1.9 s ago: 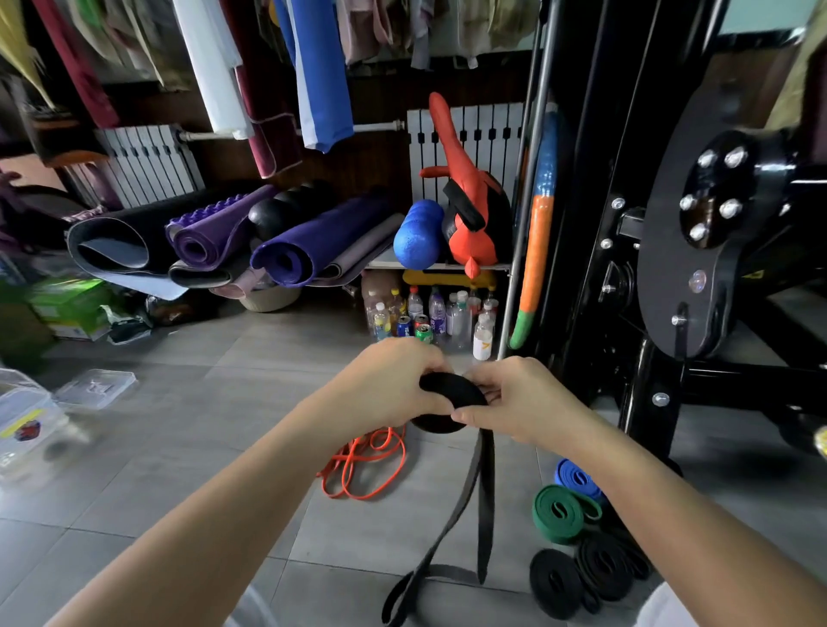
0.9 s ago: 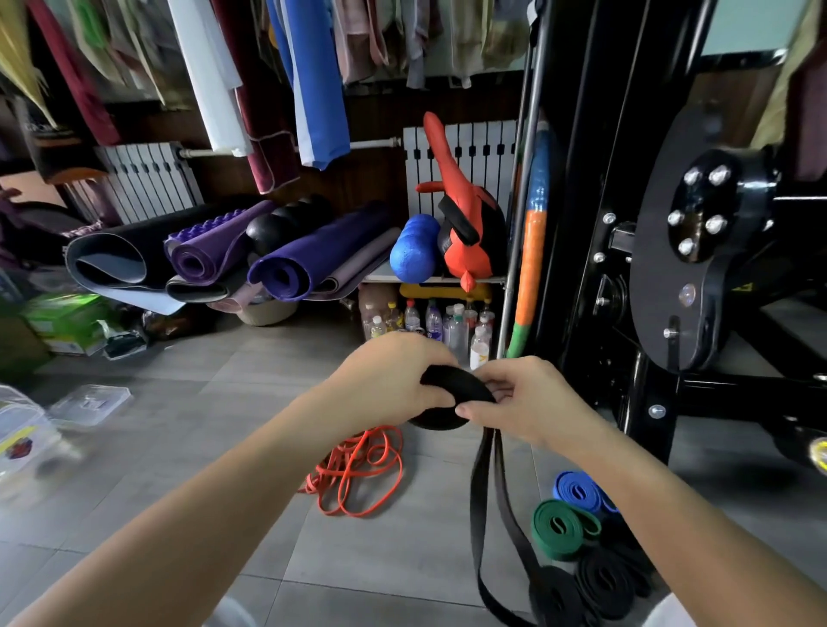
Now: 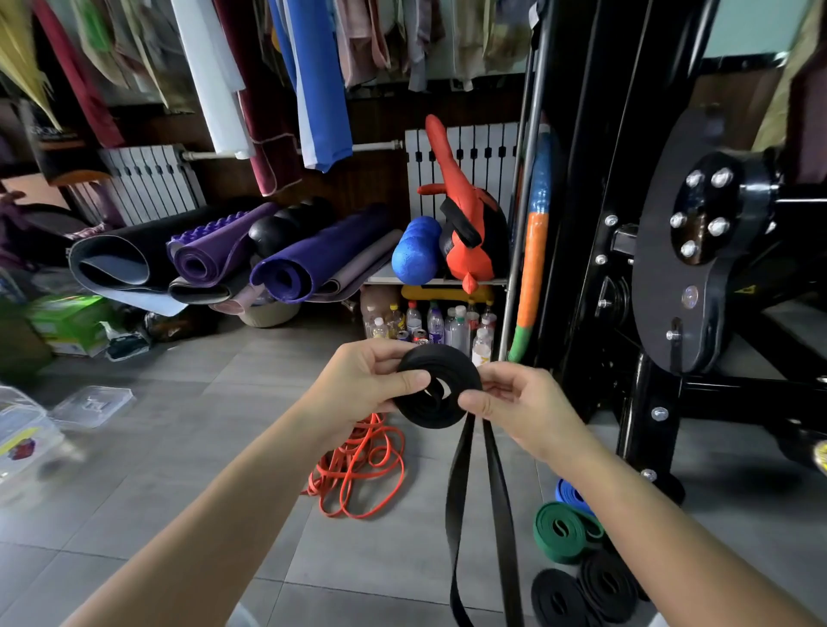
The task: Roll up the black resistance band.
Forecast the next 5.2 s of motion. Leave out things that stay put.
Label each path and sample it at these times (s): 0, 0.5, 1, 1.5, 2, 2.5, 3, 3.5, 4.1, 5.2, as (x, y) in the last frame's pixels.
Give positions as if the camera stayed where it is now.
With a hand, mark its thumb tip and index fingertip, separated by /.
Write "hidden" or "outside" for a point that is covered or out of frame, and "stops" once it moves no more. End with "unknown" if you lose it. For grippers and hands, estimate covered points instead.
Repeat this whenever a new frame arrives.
black resistance band: (437, 387) (452, 360) (463, 389) (456, 417) (439, 403) (429, 403) (453, 383) (458, 396) (436, 360) (334, 323)
left hand: (426, 378)/(432, 350) (431, 357)/(446, 348) (468, 391)/(471, 334) (463, 413)/(451, 398) (433, 398)/(447, 380) (422, 400)/(434, 381) (434, 377)/(448, 352) (448, 399)/(454, 361) (440, 351)/(442, 336) (329, 311)/(326, 293)
right hand: (455, 404)/(453, 381) (473, 389)/(472, 358) (468, 406)/(469, 375) (468, 433)/(471, 390) (468, 432)/(460, 394) (464, 433)/(456, 400) (477, 401)/(468, 368) (475, 409)/(471, 381) (469, 458)/(466, 447) (571, 489)/(585, 510)

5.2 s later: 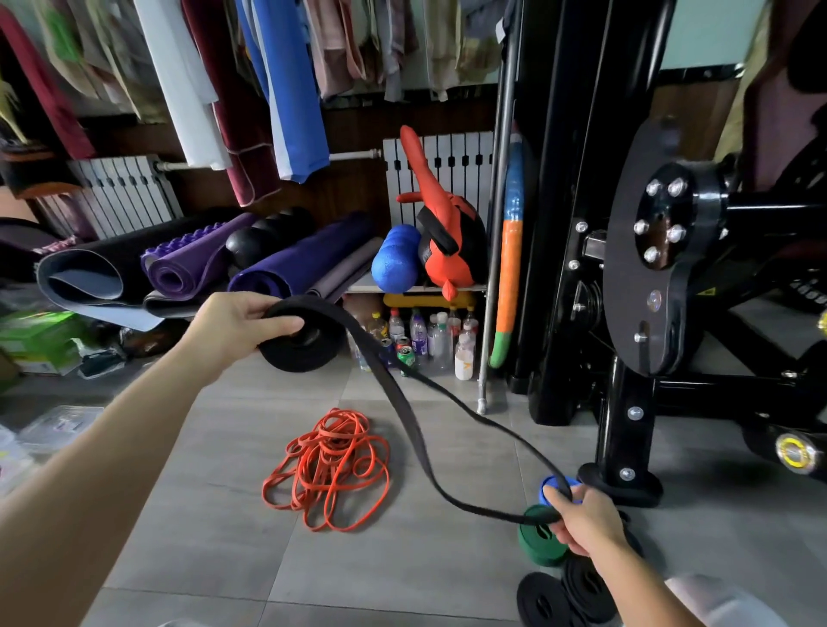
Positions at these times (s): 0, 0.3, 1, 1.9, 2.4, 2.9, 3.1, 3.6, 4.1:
black resistance band: (308, 336) (369, 372) (360, 441) (390, 430) (405, 438) (393, 428) (405, 420) (413, 449) (402, 434)
left hand: (300, 325)/(297, 307) (368, 361)/(370, 345) (369, 431)/(361, 416) (384, 425)/(393, 404) (402, 427)/(407, 410) (395, 406)/(407, 386) (396, 395)/(406, 379) (430, 436)/(416, 416) (409, 422)/(420, 402)
right hand: (548, 492)/(562, 511) (480, 519)/(492, 483) (408, 431)/(428, 416) (418, 445)/(411, 417) (428, 448)/(419, 418) (426, 463)/(421, 432) (430, 440)/(425, 412) (424, 447)/(418, 421) (434, 445)/(429, 422)

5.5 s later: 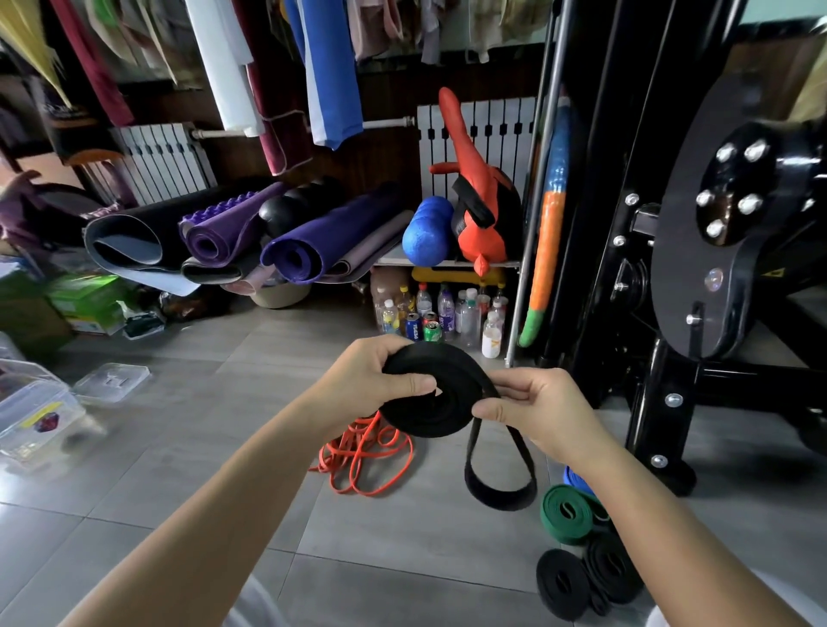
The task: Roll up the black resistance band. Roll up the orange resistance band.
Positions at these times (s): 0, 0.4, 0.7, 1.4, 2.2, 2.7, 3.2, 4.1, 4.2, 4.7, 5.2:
black resistance band: (437, 392) (447, 390) (459, 429) (449, 385) (493, 437) (517, 566) (510, 601) (510, 590) (510, 589) (505, 578) (505, 578)
orange resistance band: (371, 455) (371, 455) (371, 455) (371, 455) (371, 455) (371, 455) (371, 455) (371, 455) (371, 455) (371, 455) (381, 403)
left hand: (432, 384)/(435, 360) (435, 373)/(447, 361) (472, 428)/(483, 361) (442, 364)/(433, 344) (487, 420)/(474, 411) (514, 546)/(502, 546) (491, 597)/(490, 584) (493, 583)/(486, 576) (493, 583)/(483, 576) (446, 496)/(444, 508) (376, 498)/(378, 491)
right hand: (469, 412)/(467, 377) (474, 394)/(474, 371) (470, 420)/(466, 394) (492, 416)/(499, 369) (505, 443)/(533, 441) (519, 565)/(540, 583) (513, 595)/(542, 615) (535, 602)/(541, 602) (538, 599)/(541, 598) (491, 510)/(494, 505) (451, 492)/(453, 491)

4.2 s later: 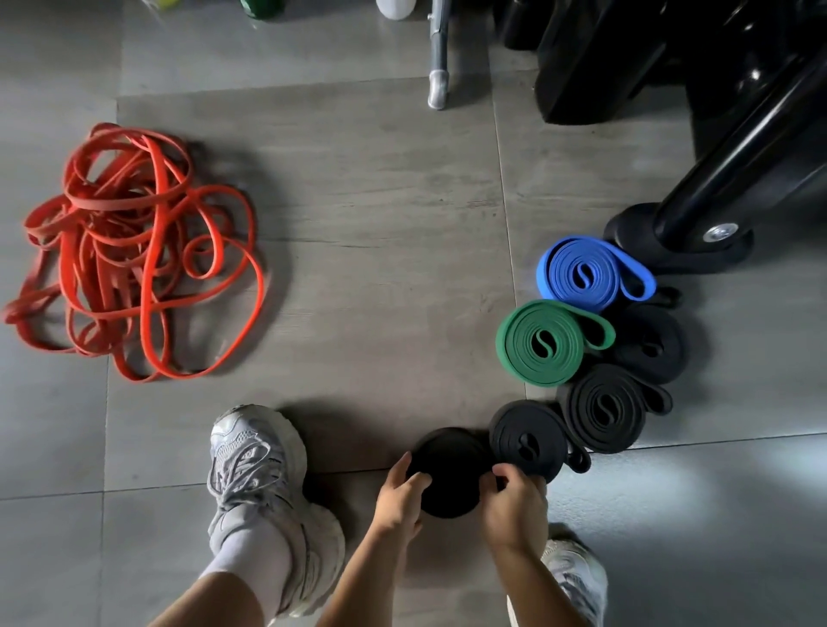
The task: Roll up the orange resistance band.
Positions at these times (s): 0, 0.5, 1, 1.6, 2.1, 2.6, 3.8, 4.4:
orange resistance band: (158, 251) (158, 251) (170, 259) (141, 295) outside hidden hidden hidden
left hand: (426, 477)/(411, 450) (327, 393)/(330, 407) (214, 380)/(221, 355) (256, 383)/(250, 388) unknown
right hand: (491, 478)/(494, 466) (417, 389)/(421, 368) (343, 356)/(348, 345) (218, 389)/(210, 269) unknown

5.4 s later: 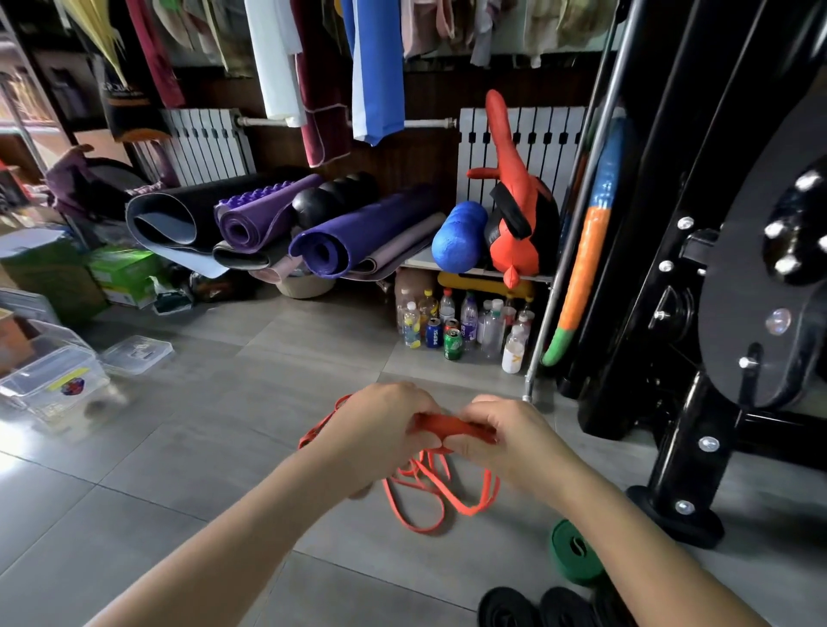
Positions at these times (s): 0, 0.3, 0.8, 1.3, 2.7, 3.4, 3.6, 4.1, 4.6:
orange resistance band: (447, 428) (445, 386) (443, 413) (448, 389) (459, 349) (460, 341) (449, 304) (455, 331) (450, 394)
left hand: (440, 429)/(449, 411) (428, 387)/(434, 374) (450, 425)/(453, 401) (436, 386)/(443, 370) (447, 346)/(449, 335) (457, 336)/(465, 321) (433, 293)/(444, 285) (443, 327)/(449, 317) (451, 378)/(454, 366)
right hand: (444, 439)/(440, 439) (445, 419)/(446, 406) (437, 426)/(442, 425) (446, 425)/(444, 408) (458, 387)/(457, 370) (467, 369)/(469, 348) (463, 354)/(460, 327) (466, 343)/(466, 335) (460, 398)/(454, 381)

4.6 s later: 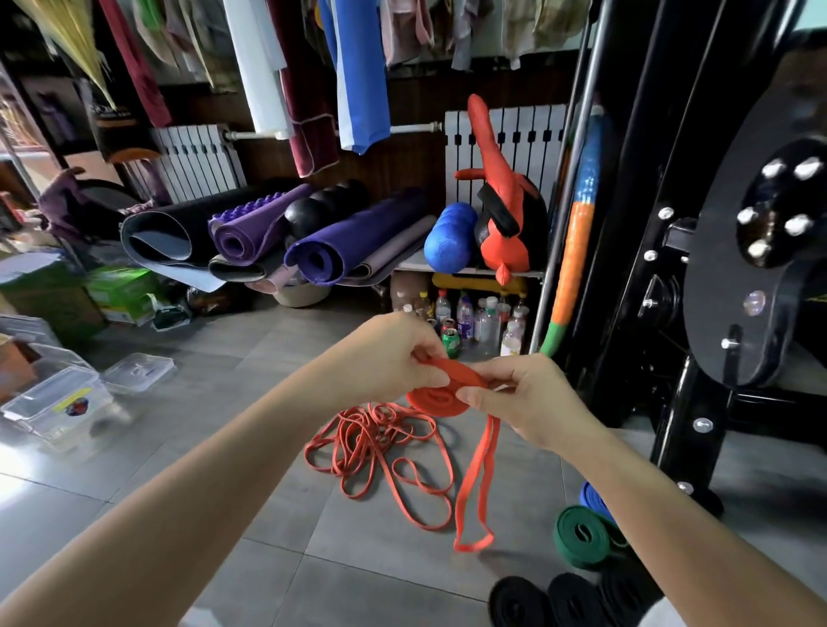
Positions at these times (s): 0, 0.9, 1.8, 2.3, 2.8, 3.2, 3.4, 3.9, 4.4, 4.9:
orange resistance band: (445, 389) (448, 376) (466, 360) (458, 408) (454, 383) (460, 393) (453, 418) (449, 386) (457, 434) (460, 406)
left hand: (445, 374)/(447, 362) (435, 365)/(442, 352) (462, 352)/(465, 334) (464, 405)/(469, 371) (447, 372)/(459, 361) (447, 389)/(447, 372) (453, 419)/(445, 404) (446, 385)/(439, 368) (456, 433)/(462, 394) (443, 402)/(444, 378)
right hand: (455, 392)/(447, 377) (471, 405)/(465, 383) (491, 392)/(484, 369) (472, 412)/(461, 396) (477, 413)/(470, 390) (477, 388)/(473, 370) (462, 414)/(452, 398) (473, 414)/(467, 388) (464, 437)/(457, 427) (481, 414)/(477, 392)

